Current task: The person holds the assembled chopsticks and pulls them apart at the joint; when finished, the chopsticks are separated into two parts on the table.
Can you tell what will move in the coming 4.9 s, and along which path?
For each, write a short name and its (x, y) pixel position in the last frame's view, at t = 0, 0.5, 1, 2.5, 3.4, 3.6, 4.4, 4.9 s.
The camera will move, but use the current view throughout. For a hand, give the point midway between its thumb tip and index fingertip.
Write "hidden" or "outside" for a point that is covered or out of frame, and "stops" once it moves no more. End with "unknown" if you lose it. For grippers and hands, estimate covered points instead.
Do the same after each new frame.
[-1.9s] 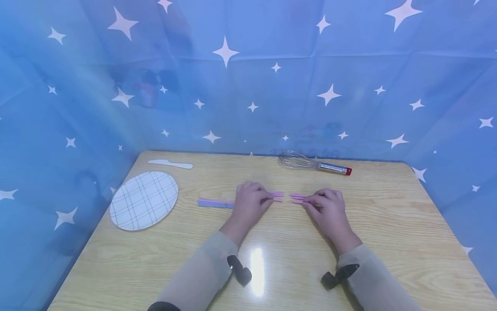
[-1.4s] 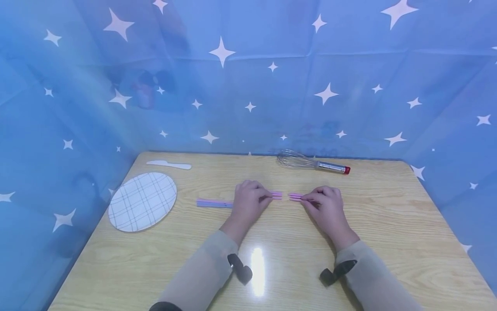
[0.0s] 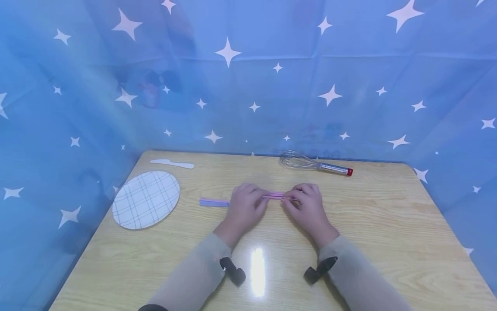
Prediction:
pink chopstick handle half: (215, 200) (215, 200) hidden (221, 202) (221, 203) (220, 203) (223, 200) (235, 202)
pink chopstick tip half: hidden hidden (241, 203) (242, 203) (243, 204) (242, 204) (251, 200) (262, 203)
left hand: (276, 197) (259, 195) (229, 194) (230, 203) (230, 203) (230, 203) (232, 200) (244, 202)
right hand: (289, 200) (275, 199) (255, 201) (246, 206) (246, 206) (246, 206) (255, 201) (269, 205)

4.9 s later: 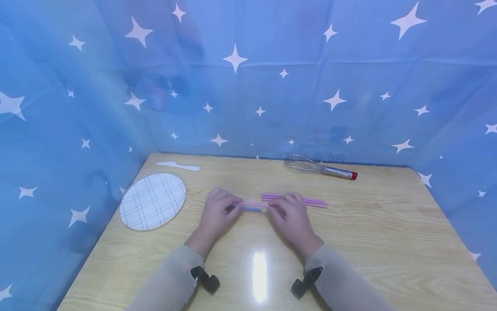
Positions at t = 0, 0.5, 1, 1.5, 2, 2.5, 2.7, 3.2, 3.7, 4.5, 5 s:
pink chopstick handle half: (240, 204) (255, 206) (271, 208) (280, 207) (279, 207) (279, 207) (279, 207) (276, 204) (277, 203) (279, 201) (280, 199)
pink chopstick tip half: (267, 206) (283, 208) (299, 211) (307, 210) (307, 210) (307, 210) (306, 210) (311, 207) stops
left hand: (249, 204) (264, 207) (279, 208) (289, 206) (289, 207) (289, 206) (288, 206) (284, 203) (285, 202) (286, 201) (290, 200)
right hand: (274, 207) (289, 210) (305, 213) (315, 211) (314, 211) (313, 212) (315, 211) (319, 208) stops

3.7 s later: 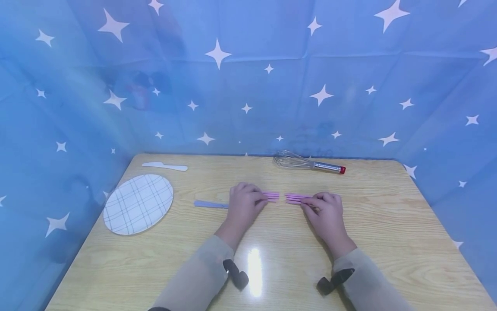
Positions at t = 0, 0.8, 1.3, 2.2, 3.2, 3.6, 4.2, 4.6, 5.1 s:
left hand: (274, 200) (276, 198) (279, 197) (258, 191) (216, 200) (215, 203) stops
right hand: (309, 204) (309, 203) (307, 203) (293, 201) (249, 204) (240, 203) (237, 206) stops

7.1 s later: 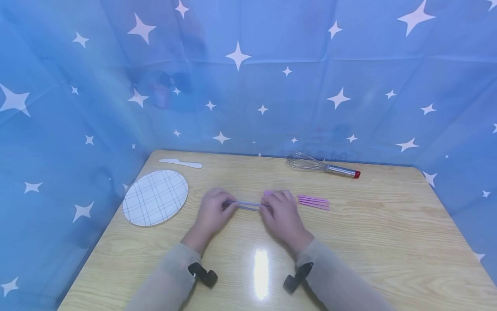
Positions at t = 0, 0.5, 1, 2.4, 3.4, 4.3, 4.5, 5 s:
blue chopstick handle half: (235, 203) (247, 204) (259, 206) (280, 205) (279, 201) stops
blue chopstick tip half: (262, 206) (273, 207) (285, 209) (308, 209) (314, 208) stops
left hand: (243, 204) (254, 205) (266, 207) (288, 204) (290, 201) stops
right hand: (266, 206) (277, 209) (289, 211) (314, 210) (323, 211) (324, 210) (324, 209) (319, 208)

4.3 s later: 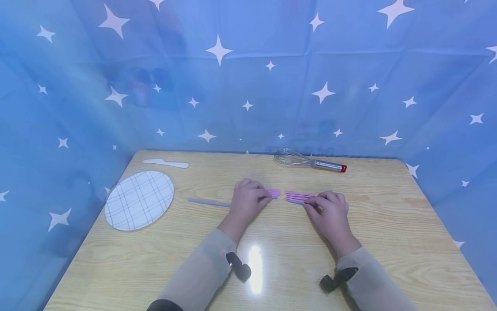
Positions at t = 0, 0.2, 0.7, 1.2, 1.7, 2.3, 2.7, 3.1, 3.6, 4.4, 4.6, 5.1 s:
blue chopstick handle half: (203, 201) (203, 201) (203, 201) (203, 201) (203, 201) (204, 201) (204, 201) (205, 205) (205, 202) (206, 200) (208, 201) (217, 202)
blue chopstick tip half: (228, 205) (228, 205) (228, 205) (228, 205) (228, 205) (228, 205) (228, 205) (229, 207) (230, 203) (233, 202) (235, 201) (244, 202)
left hand: (278, 198) (278, 196) (276, 195) (272, 196) (261, 199) (228, 202) (213, 203) (213, 204) (213, 203) (213, 200) (215, 200) (224, 202)
right hand: (312, 205) (311, 205) (306, 204) (291, 205) (283, 206) (256, 208) (235, 207) (236, 206) (235, 203) (240, 202) (241, 203) (252, 203)

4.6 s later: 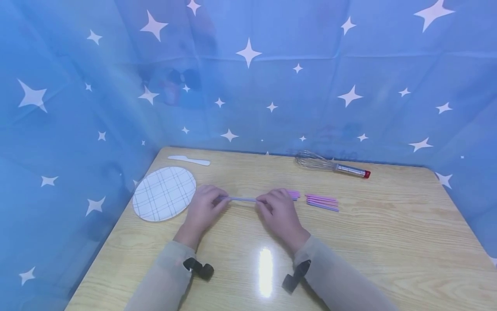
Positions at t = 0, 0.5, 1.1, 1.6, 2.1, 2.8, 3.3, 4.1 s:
blue chopstick handle half: (230, 199) (239, 200) (262, 204) (271, 205) (285, 203) (287, 203) (276, 198) (282, 204)
blue chopstick tip half: (257, 200) (267, 202) (290, 206) (302, 210) (314, 207) (317, 206) (325, 205) (324, 208)
left hand: (236, 198) (245, 200) (267, 205) (277, 205) (290, 203) (294, 203) (287, 198) (289, 204)
right hand: (262, 202) (273, 204) (297, 208) (309, 212) (321, 209) (325, 209) (331, 205) (331, 211)

